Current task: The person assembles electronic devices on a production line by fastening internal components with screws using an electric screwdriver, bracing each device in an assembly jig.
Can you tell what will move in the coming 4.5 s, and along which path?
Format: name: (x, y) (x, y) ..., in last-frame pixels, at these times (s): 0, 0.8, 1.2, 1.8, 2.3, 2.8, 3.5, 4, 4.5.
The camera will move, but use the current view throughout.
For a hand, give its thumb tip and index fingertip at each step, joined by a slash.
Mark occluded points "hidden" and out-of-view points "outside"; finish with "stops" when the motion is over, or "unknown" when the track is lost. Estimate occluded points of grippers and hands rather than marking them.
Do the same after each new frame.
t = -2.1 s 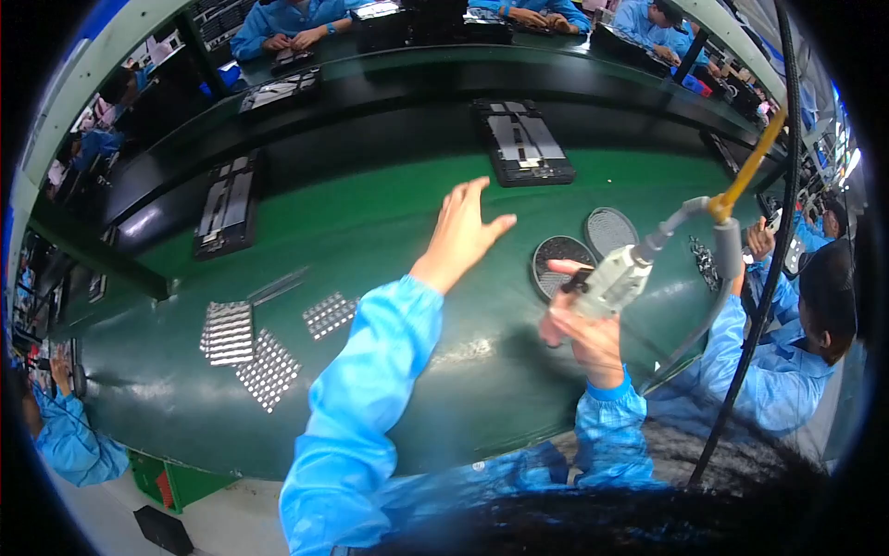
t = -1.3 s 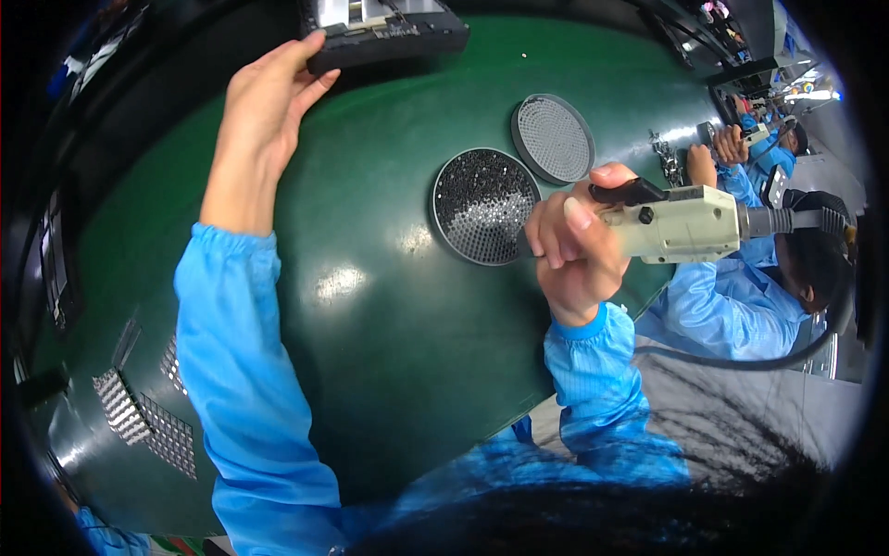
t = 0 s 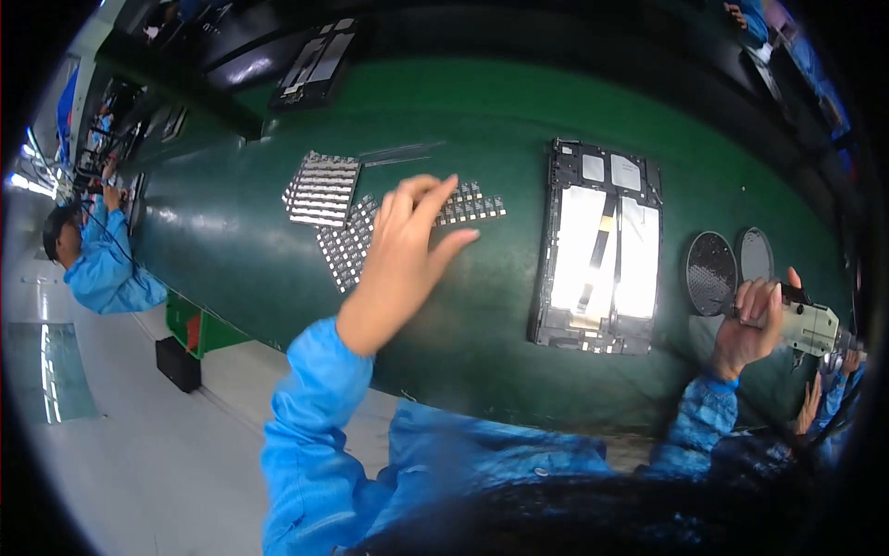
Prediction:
pale green electric screwdriver: (803, 327) (755, 292) (743, 291) (739, 288) (680, 268) (665, 256) (656, 266) (768, 316) (780, 312)
open black tablet chassis: (600, 247) (600, 247) (600, 247) (600, 247) (586, 236) (585, 233) (582, 226) (593, 248) (599, 251)
left hand: (468, 236)/(456, 186) (502, 194)/(500, 186) (531, 291)/(534, 282) (534, 292)/(537, 276) (535, 295)/(521, 271) (536, 299)/(525, 271) (531, 296)/(520, 274) (525, 298)/(515, 271) (511, 304)/(506, 277)
right hand: (778, 293)/(787, 262) (688, 259)/(698, 223) (682, 265)/(691, 222) (681, 263)/(687, 221) (586, 241)/(610, 195) (589, 235)/(605, 190) (534, 244)/(556, 223) (696, 268)/(718, 239) (741, 272)/(754, 260)

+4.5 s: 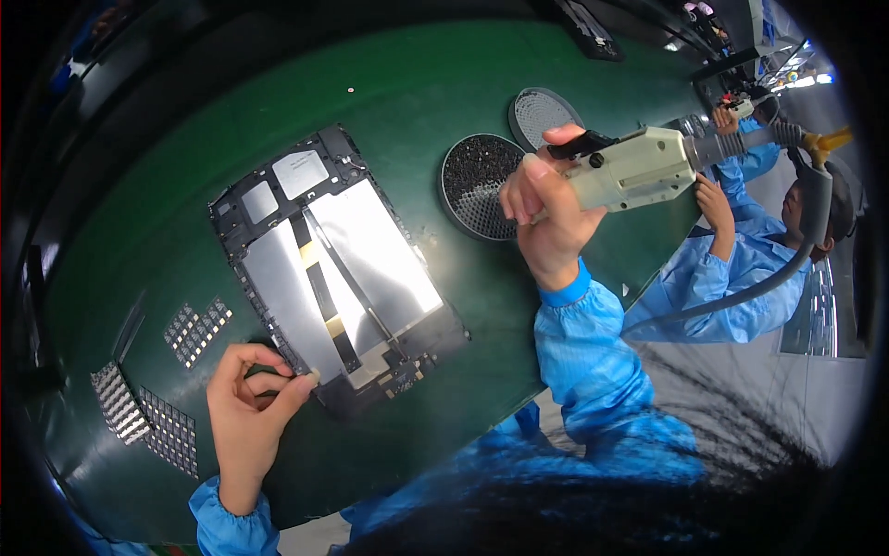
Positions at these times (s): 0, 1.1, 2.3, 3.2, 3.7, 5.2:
pale green electric screwdriver: (628, 170) (378, 439) (400, 387) (478, 137) (468, 126) (584, 234)
open black tablet chassis: (335, 271) (325, 276) (318, 271) (335, 283) (335, 283) (341, 296)
left hand: (304, 385)/(278, 365) (313, 372)/(296, 362) (305, 372)/(292, 366) (297, 342)/(280, 339) (287, 337)/(276, 331) (303, 346)/(283, 327)
right hand: (536, 157)/(548, 129) (310, 396)/(292, 333) (284, 410)/(277, 375) (364, 189)/(379, 146) (355, 171)/(370, 140) (515, 256)/(522, 231)

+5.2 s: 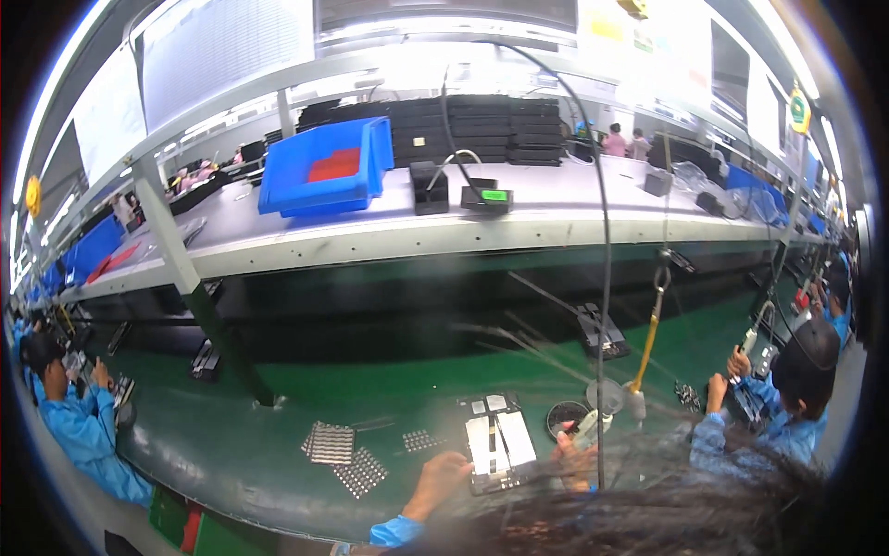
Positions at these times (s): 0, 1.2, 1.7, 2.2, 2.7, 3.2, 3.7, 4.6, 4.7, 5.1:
pale green electric screwdriver: (588, 428) (633, 440) (634, 441) (645, 433) (644, 403) (636, 404) (633, 404) (625, 420) (623, 421) (609, 429)
open black tablet chassis: (499, 442) (484, 347) (473, 339) stops
open black tablet chassis: (601, 331) (601, 331) (601, 331) (571, 329) (498, 423) (510, 428) stops
left hand: (466, 469)/(461, 458) (479, 390)/(473, 367) (586, 369)/(574, 345) (560, 343)/(548, 339) (480, 486)/(458, 470) (491, 501)/(472, 474) (487, 501)/(474, 470) (447, 442)/(438, 432) (446, 444)/(440, 436) (472, 454)/(476, 444)
right hand: (560, 434)/(565, 428) (597, 443)/(608, 432) (595, 446)/(607, 436) (606, 434)/(616, 425) (615, 403)/(623, 392) (606, 405)/(614, 395) (602, 406)/(609, 397) (596, 433)/(599, 411) (594, 436)/(597, 415) (580, 443)/(583, 426)

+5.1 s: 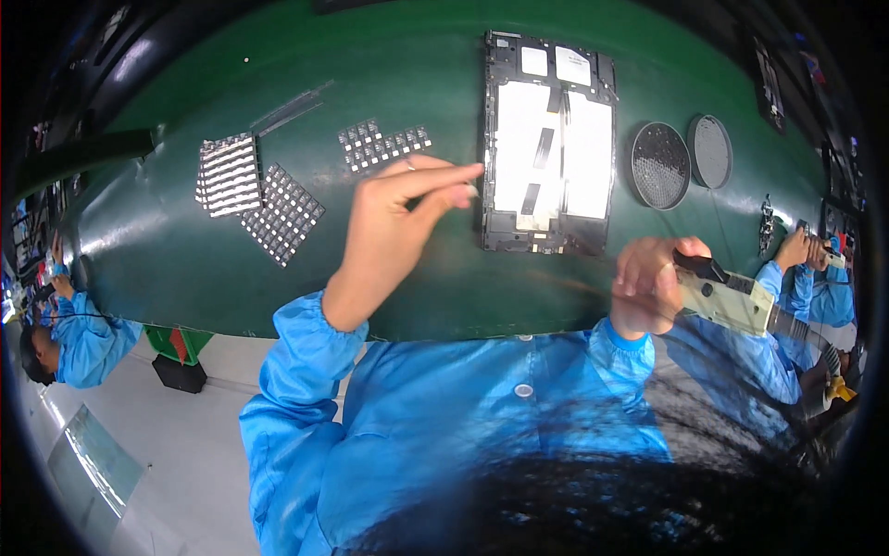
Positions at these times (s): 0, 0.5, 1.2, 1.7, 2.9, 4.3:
pale green electric screwdriver: (722, 297) (720, 296) (699, 235) (648, 194) (604, 197) (742, 242)
open black tablet chassis: (549, 146) (549, 146) (550, 141) (541, 130) (556, 128) (555, 143)
left hand: (458, 188)/(467, 166) (492, 195)/(492, 183) (494, 196)/(480, 174) (495, 202)/(481, 178) (492, 203)/(479, 179) (481, 203)/(467, 176)
right hand: (668, 273)/(685, 234) (656, 276)/(677, 232) (612, 202)/(634, 162) (556, 165)/(579, 133) (490, 169)/(520, 150) (690, 189)/(710, 190)

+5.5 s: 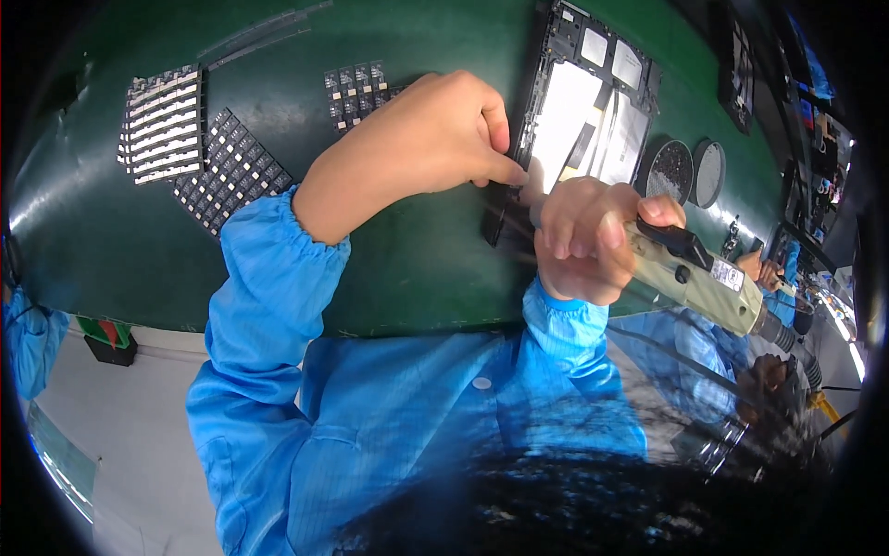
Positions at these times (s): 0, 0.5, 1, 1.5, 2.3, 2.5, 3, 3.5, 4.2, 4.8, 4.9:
pale green electric screwdriver: (694, 279) (688, 281) (678, 271) (613, 204) (738, 253) (728, 247) (719, 228) (746, 283) (742, 272) stops
open black tablet chassis: (586, 128) (585, 137) (581, 110) (693, 209) hidden hidden hidden hidden hidden hidden hidden
open black tablet chassis: (738, 76) (738, 76) (738, 76) (738, 76) (738, 76) (738, 76) (772, 74) (680, 107) (589, 115) (606, 118) (606, 118)
left hand: (515, 175)/(488, 157) (515, 180)/(489, 156) (514, 169)/(488, 147) (493, 193)/(492, 131) outside (697, 78)/(714, 31) (697, 32)/outside (569, 163)/(543, 99) (466, 216)/(470, 155) (474, 222)/(476, 169) (470, 219)/(471, 168)
right hand: (609, 228)/(654, 198) (589, 214)/(638, 199) (572, 204)/(619, 193) (537, 171)/(559, 178) (717, 228)/(722, 211) (707, 215)/(716, 203) (704, 197)/(715, 191) (731, 240)/(741, 230) (716, 226)/(728, 217) stops

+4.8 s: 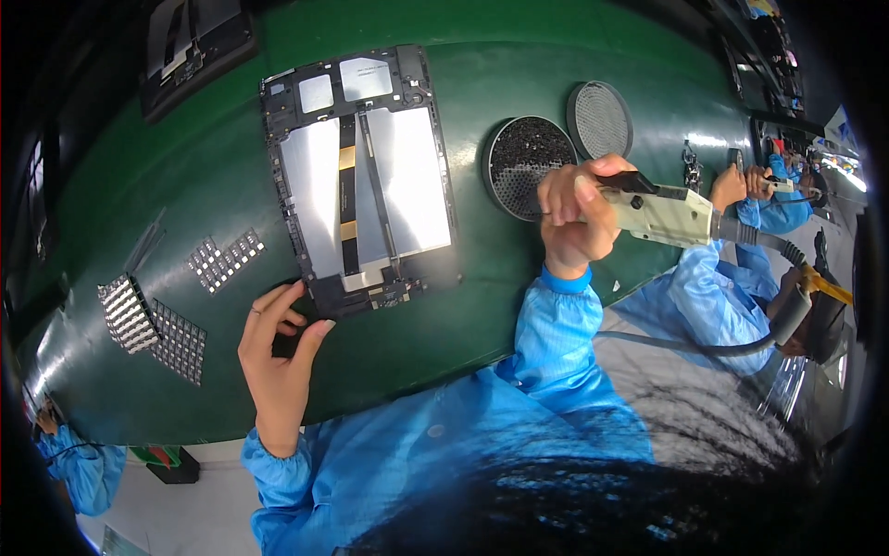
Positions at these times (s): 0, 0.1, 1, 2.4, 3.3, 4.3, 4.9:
pale green electric screwdriver: (660, 215) (657, 219) (665, 272) (599, 312) (484, 297) (381, 267) (375, 270)
open black tablet chassis: (361, 181) (358, 183) (343, 195) (343, 195) (346, 187) (336, 183) (335, 167)
left hand: (325, 328)/(300, 290) (321, 327)/(297, 291) (220, 263)/(201, 247) (318, 266)/(315, 252) (322, 265)/(301, 243) stops
right hand: (589, 184)/(599, 162) (582, 189)/(595, 168) (597, 252)/(603, 199) (508, 287)/(505, 238) (393, 261)/(383, 195) (314, 232)/(316, 194) (268, 258)/(291, 212)

